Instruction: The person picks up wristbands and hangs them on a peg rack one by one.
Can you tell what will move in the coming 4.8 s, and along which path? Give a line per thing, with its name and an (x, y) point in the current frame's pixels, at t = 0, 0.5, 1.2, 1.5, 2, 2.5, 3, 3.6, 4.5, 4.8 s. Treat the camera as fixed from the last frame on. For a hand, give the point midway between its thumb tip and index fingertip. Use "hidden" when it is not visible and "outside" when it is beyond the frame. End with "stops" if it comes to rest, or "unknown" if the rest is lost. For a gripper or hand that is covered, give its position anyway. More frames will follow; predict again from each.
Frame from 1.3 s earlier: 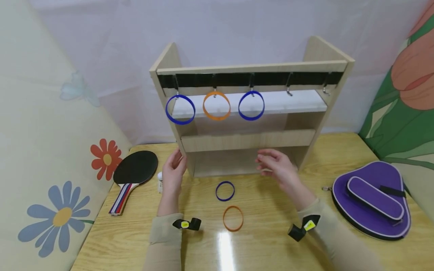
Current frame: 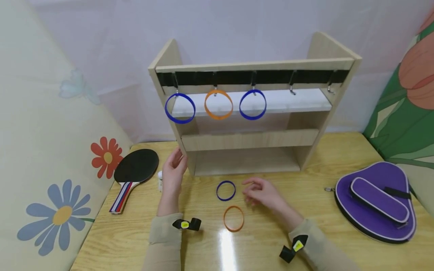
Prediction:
orange wristband: (234, 218) (234, 218) (234, 218) (234, 219) (234, 219) (239, 215) (250, 198) (269, 176) (285, 143) (292, 128)
right hand: (229, 187) (225, 200) (224, 205) (223, 207) (223, 207) (228, 201) (241, 186) (263, 165) (281, 136) (290, 122)

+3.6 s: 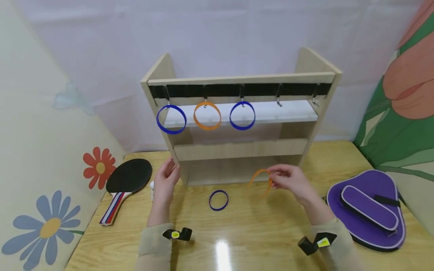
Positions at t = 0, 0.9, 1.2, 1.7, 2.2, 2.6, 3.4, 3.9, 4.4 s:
orange wristband: (260, 184) (275, 151) (281, 137) (283, 114) (281, 111) stops
right hand: (255, 173) (270, 144) (278, 131) (278, 114) (277, 111) (272, 113) (259, 142) (238, 166) (227, 181)

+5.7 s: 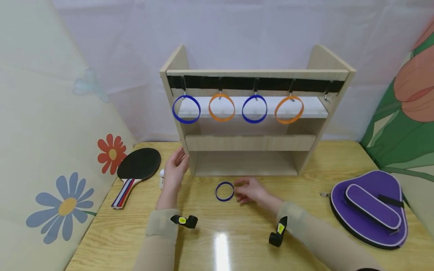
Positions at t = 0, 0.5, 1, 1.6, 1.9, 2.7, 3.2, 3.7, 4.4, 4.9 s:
blue wristband: (224, 191) (224, 191) (225, 191) (226, 192) (228, 192) (249, 191) (262, 181) (282, 163) (314, 142) (328, 119)
right hand: (220, 187) (219, 187) (218, 188) (219, 189) (222, 190) (242, 185) (255, 175) (276, 158) (307, 132) (324, 112)

